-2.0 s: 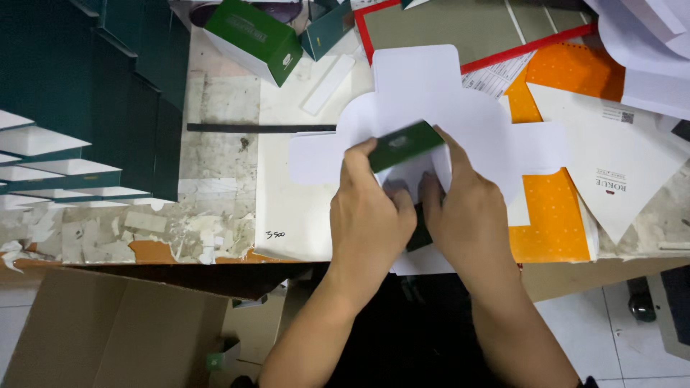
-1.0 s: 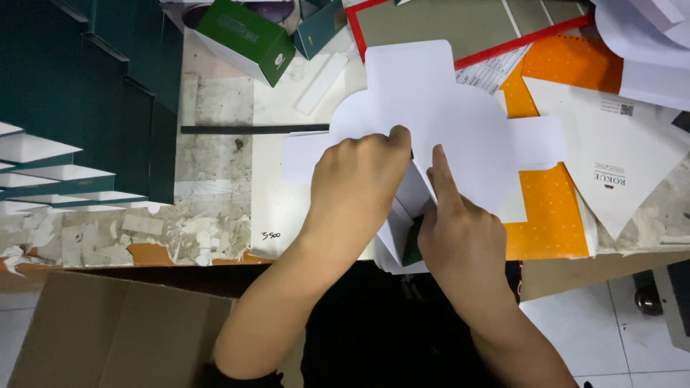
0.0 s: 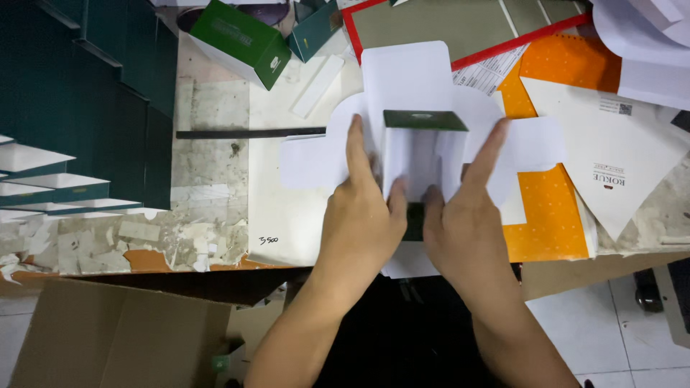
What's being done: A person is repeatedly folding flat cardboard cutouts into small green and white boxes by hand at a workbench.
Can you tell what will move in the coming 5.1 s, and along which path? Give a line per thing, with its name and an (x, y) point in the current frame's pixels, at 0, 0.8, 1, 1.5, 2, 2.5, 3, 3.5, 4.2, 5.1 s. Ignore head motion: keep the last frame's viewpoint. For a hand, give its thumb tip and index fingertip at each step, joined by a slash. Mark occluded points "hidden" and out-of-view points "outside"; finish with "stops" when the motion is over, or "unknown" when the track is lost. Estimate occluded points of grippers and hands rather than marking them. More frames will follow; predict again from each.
green and white cardboard box: (420, 175) (422, 209) (423, 210) (399, 174) (430, 154) (411, 185) (420, 215) (412, 236) (406, 246) (416, 223)
left hand: (398, 184)/(354, 119) (374, 213)/(393, 158) (380, 217)/(394, 158) (382, 178)/(353, 114) (418, 220)/(360, 164) (371, 180)/(367, 121) (381, 174)/(399, 179) (390, 190)/(410, 170) (387, 191)/(394, 197) (387, 211)/(388, 152)
right hand: (434, 193)/(510, 126) (445, 160)/(428, 129) (445, 166)/(425, 152) (411, 167)/(469, 81) (478, 157)/(502, 109) (437, 169)/(444, 119) (441, 184)/(442, 137) (429, 199)/(445, 139) (423, 204)/(428, 146) (424, 208)/(419, 174)

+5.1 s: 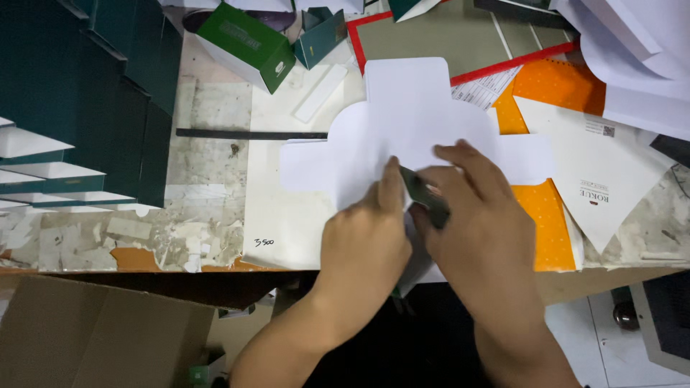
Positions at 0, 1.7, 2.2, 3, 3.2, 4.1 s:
right hand: (424, 213)/(421, 180) (434, 287)/(421, 228) (437, 271)/(434, 235) (435, 218)/(430, 194) (428, 225)/(434, 188) (445, 168)/(441, 126)

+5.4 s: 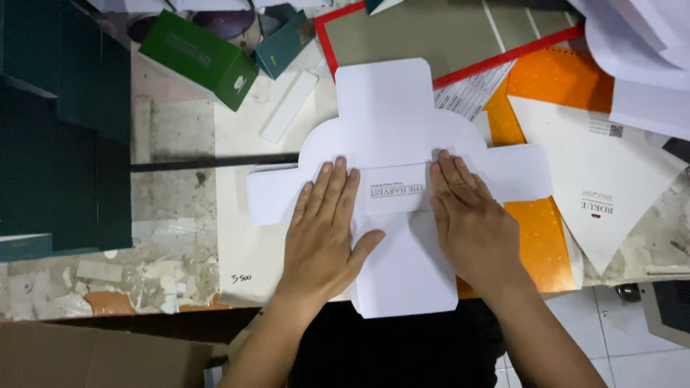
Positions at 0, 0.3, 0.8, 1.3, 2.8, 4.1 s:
white and green cardboard box cutout: (395, 176) (391, 176) (395, 212) (397, 188) (395, 178) (398, 172)
left hand: (382, 232)/(351, 172) (378, 223)/(352, 167) (324, 303)/(330, 284) (373, 278)/(384, 279) (378, 236)/(401, 215) (385, 206)/(393, 172)
right hand: (436, 196)/(432, 163) (421, 195)/(414, 161) (518, 181)/(489, 212) (437, 280)/(421, 274) (415, 263)/(426, 207) (425, 207)/(427, 169)

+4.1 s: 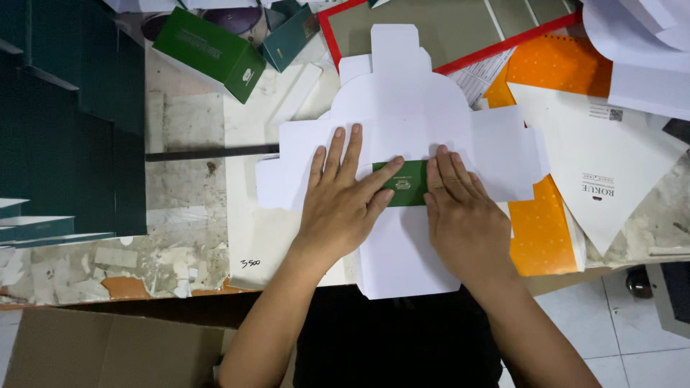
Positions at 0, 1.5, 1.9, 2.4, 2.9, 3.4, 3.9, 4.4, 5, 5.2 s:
white and green cardboard box cutout: (402, 158) (395, 173) (394, 171) (394, 169) (401, 168) (394, 153) (393, 153) (394, 157) (392, 193) (396, 178)
left hand: (390, 191)/(398, 159) (347, 249)/(374, 245) (369, 236)/(364, 195) (378, 238)/(388, 206) (371, 203)/(387, 188) (366, 169)/(377, 137) (367, 169)/(376, 138) (357, 165)/(363, 129) (376, 277)/(378, 277) (385, 258)/(389, 249)
right hand: (430, 193)/(431, 156) (459, 232)/(438, 232) (436, 228)/(462, 237) (413, 233)/(418, 189) (428, 213)/(430, 190) (427, 157)/(437, 115) (411, 173)/(408, 137) (438, 168)/(437, 133) (507, 149)/(497, 126) (422, 258)/(401, 247)

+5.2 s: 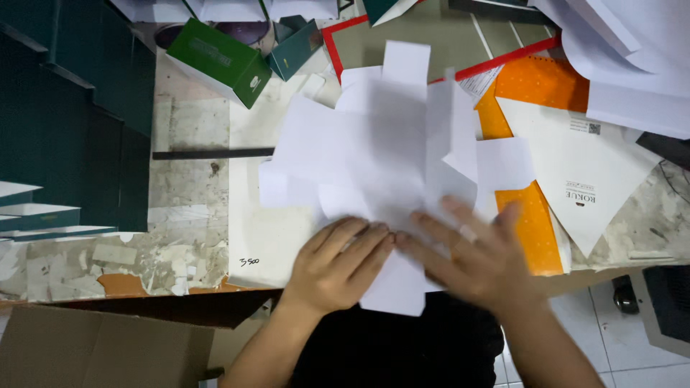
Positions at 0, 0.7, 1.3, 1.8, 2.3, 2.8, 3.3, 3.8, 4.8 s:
white and green cardboard box cutout: (395, 172) (392, 154) (393, 153) (396, 146) (393, 148) (396, 150) (444, 167) (417, 202) (401, 217)
left hand: (384, 244)/(388, 238) (390, 232)/(375, 191) (382, 218)/(400, 188) (382, 184)/(390, 136) (383, 177)/(385, 140) (388, 181)/(391, 148) (465, 313)/(472, 259) (310, 227)/(323, 181) (353, 209)/(356, 165)
right hand: (419, 250)/(398, 239) (415, 233)/(434, 204) (413, 224)/(412, 189) (417, 183)/(415, 138) (393, 187)/(387, 153) (436, 190)/(430, 158) (494, 221)/(489, 216) (478, 230)/(503, 195) (454, 178)/(462, 166)

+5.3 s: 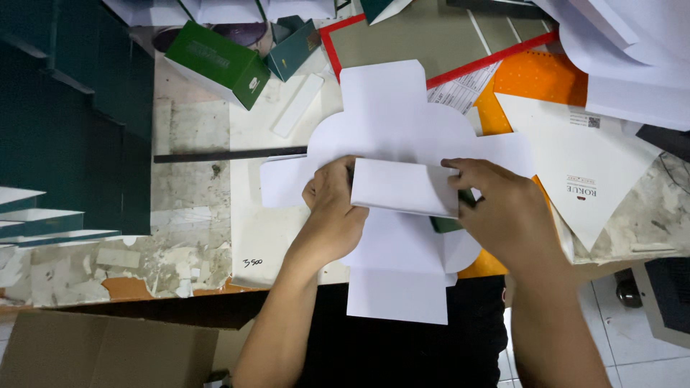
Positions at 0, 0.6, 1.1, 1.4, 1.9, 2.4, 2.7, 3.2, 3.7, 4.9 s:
white and green cardboard box cutout: (401, 221) (399, 223) (402, 224) (402, 224) (426, 239) (396, 154) (403, 177) (405, 202) (406, 202) (401, 196)
left hand: (355, 205)/(358, 165) (371, 196)/(359, 167) (371, 169)/(380, 171) (366, 166)/(378, 174) (393, 195)/(403, 195) (373, 186)/(318, 161) (349, 190)/(338, 176) (348, 193)/(356, 177) (363, 217)/(350, 161) (362, 184)/(372, 185)
right hand: (455, 197)/(453, 170) (448, 191)/(438, 169) (450, 171)/(445, 171) (449, 167)/(448, 175) (449, 172)/(450, 181) (428, 212)/(461, 175) (464, 198)/(466, 180) (456, 195)/(464, 167) (435, 177)/(452, 183) (444, 179)/(438, 180)

